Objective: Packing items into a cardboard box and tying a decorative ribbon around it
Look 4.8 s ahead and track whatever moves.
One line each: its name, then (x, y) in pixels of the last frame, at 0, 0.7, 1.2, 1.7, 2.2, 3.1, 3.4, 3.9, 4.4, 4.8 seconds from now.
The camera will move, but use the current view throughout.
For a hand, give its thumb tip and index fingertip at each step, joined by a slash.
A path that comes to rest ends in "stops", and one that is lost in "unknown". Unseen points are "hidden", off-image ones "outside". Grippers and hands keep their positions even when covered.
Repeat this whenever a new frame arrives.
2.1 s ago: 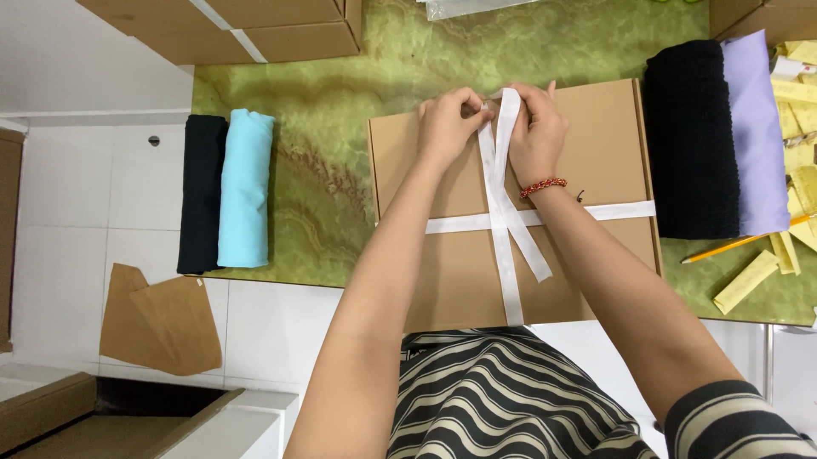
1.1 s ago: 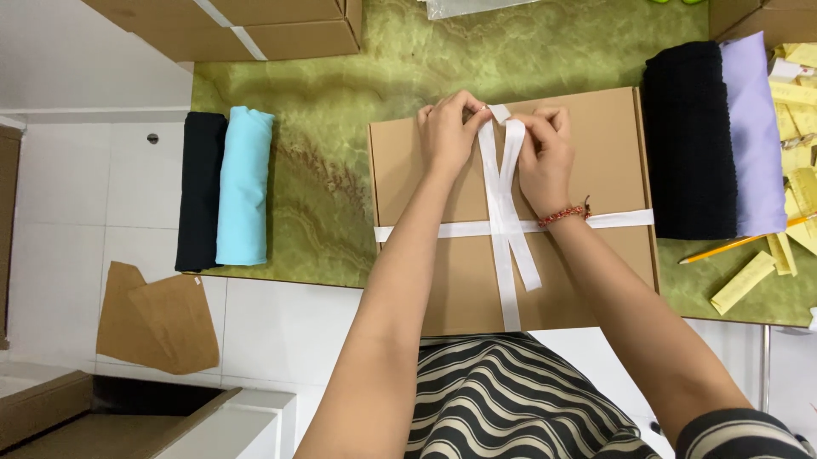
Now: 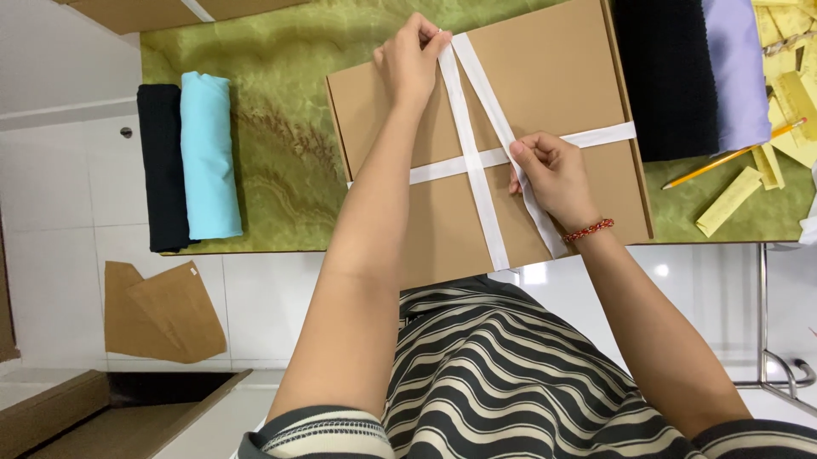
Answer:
flat brown cardboard box: (488, 148) (492, 155) (492, 155) (491, 155) (491, 165) (500, 165) (500, 168) (500, 172) (497, 164) (495, 158)
left hand: (447, 35)/(437, 43) (455, 28)/(443, 36) (449, 30)/(438, 36) (449, 26)/(437, 34) (459, 36)/(450, 44) (472, 89)/(445, 42) (473, 89)/(449, 47) (473, 93)/(451, 52) (351, 131)/(335, 118) (352, 164)/(368, 177)
right hand: (513, 143)/(513, 163) (520, 152)/(518, 173) (519, 153)/(519, 174) (518, 154)/(518, 174) (500, 170)/(501, 193) (472, 36)/(467, 36) (485, 38)/(473, 41) (476, 46)/(469, 49) (611, 117)/(619, 90) (618, 138)/(629, 116)

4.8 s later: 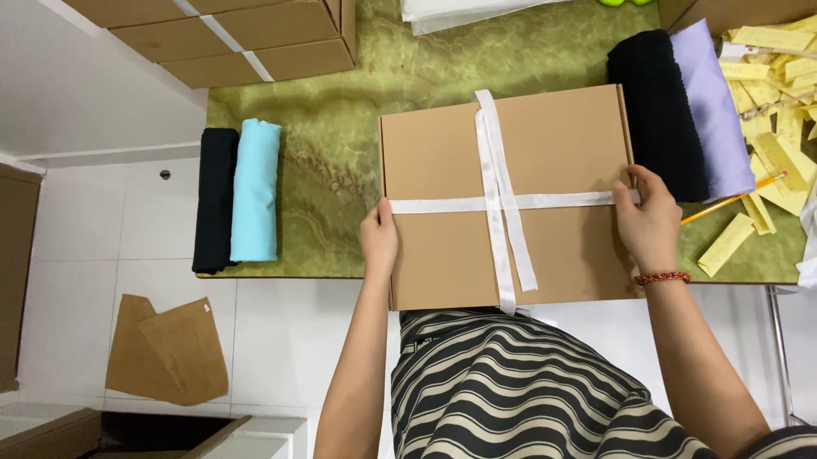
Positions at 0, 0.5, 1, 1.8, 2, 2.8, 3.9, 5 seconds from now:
flat brown cardboard box: (511, 201) (500, 192) stops
white ribbon: (498, 201) (498, 201) (498, 201) (488, 189) (490, 189) (493, 189) (501, 211) (497, 212)
left hand: (383, 200)/(395, 214) (380, 200)/(388, 213) (374, 184)/(386, 216) (471, 186)/(477, 169) (496, 195)/(485, 176) (496, 197)/(492, 197) (487, 190)/(485, 168) (501, 205)/(478, 173)
right hand: (620, 185)/(629, 168) (599, 172)/(612, 142) (606, 158)/(627, 119) (505, 199)/(512, 194) (522, 159)/(528, 147) (506, 146)/(510, 127) (532, 245)/(530, 243) (497, 172)/(499, 160)

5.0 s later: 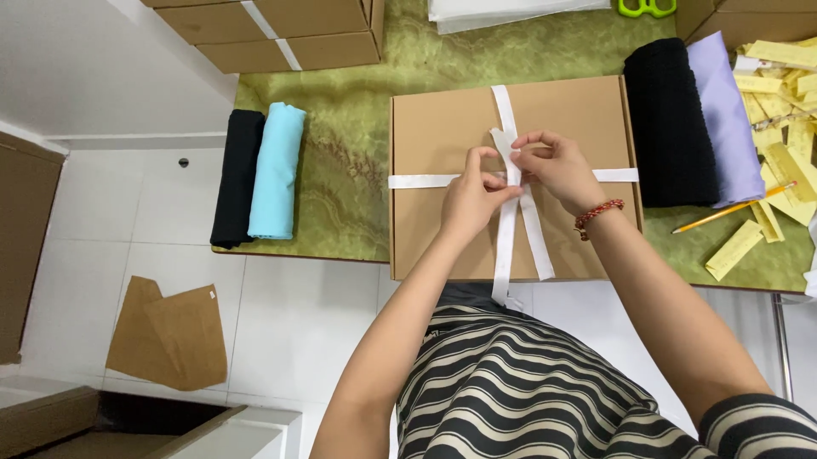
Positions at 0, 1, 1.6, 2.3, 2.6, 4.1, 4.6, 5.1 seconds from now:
white ribbon: (513, 180) (506, 179) (508, 177) (505, 177) (511, 175) (513, 160) (509, 184) (502, 190)
left hand: (514, 191)/(493, 158) (492, 166)/(494, 153) (519, 88)/(512, 82) (530, 192)/(520, 190) (540, 212)/(534, 210) (526, 191)/(522, 184) (521, 219)/(517, 209) (479, 213)/(505, 185)
right hand: (511, 159)/(514, 148) (499, 209)/(494, 200) (502, 122)/(514, 138) (492, 126)/(495, 131) (501, 126)/(507, 133) (521, 106)/(524, 112) (516, 123)/(521, 123) (563, 135)/(555, 147)

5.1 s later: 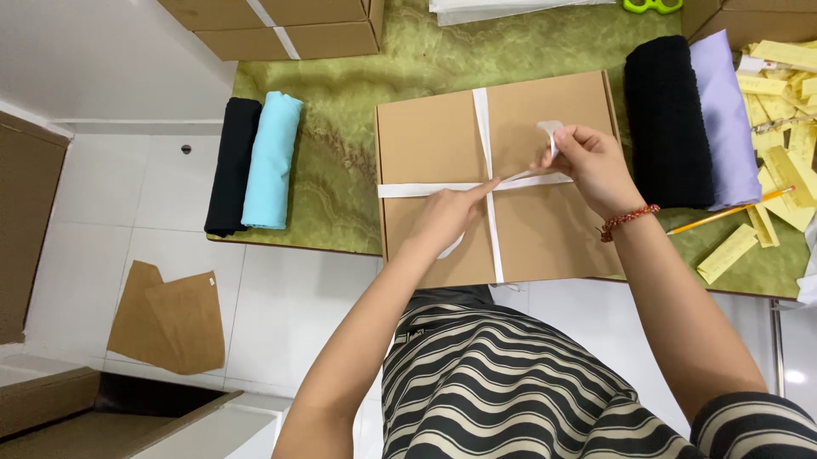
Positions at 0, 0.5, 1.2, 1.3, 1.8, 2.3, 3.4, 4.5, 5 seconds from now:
left hand: (468, 208)/(495, 181) (468, 214)/(495, 196) (468, 216)/(496, 198) (468, 216)/(496, 197) (461, 204)/(486, 180) (480, 193)/(481, 193) (491, 190)/(494, 195) (500, 197)/(510, 184) (506, 196)/(510, 184)
right hand: (554, 132)/(546, 143) (542, 213)/(542, 216) (518, 194)/(523, 216) (510, 196)/(511, 221) (518, 204)/(513, 221) (525, 180)/(520, 192) (506, 196)/(498, 199) (507, 195)/(495, 187) (510, 197)/(496, 189)

